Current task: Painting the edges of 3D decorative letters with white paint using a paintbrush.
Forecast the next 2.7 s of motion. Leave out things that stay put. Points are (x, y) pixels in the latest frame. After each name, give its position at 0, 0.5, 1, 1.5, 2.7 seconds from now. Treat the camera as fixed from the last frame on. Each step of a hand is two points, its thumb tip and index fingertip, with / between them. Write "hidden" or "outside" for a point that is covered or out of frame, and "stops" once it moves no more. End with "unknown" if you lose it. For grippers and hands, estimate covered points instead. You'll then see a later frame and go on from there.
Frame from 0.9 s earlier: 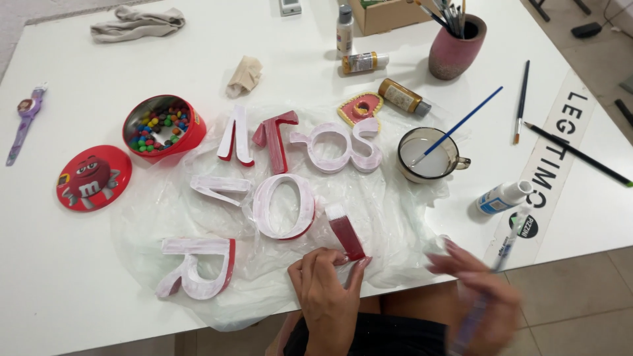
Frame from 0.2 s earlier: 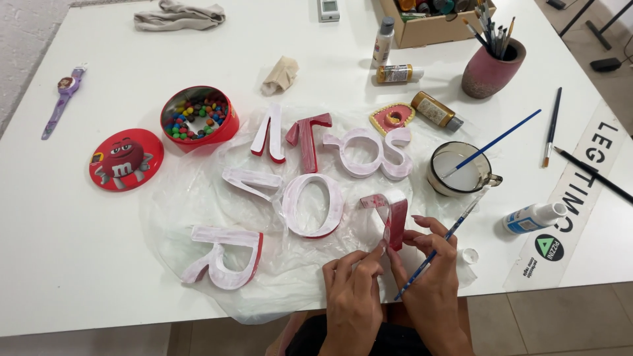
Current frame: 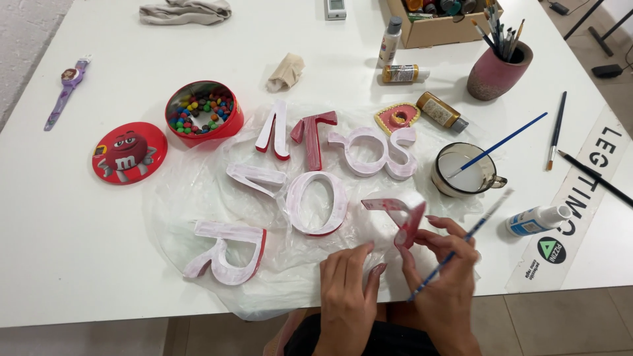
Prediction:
red and white 3D letter, partly painted: (401, 218) (386, 237) (392, 237) stops
blue paintbrush with white paint smears: (460, 245) (453, 262) (479, 304) (464, 311) (447, 298)
left hand: (382, 263)/(372, 243) (399, 268)/(387, 252) (409, 263)/(391, 249) (398, 260)/(388, 249) (401, 261)/(391, 247)
right hand: (403, 252)/(437, 241) (402, 269)/(428, 265) (483, 346)/(463, 296) (464, 323)/(461, 306) (438, 287)/(432, 277)

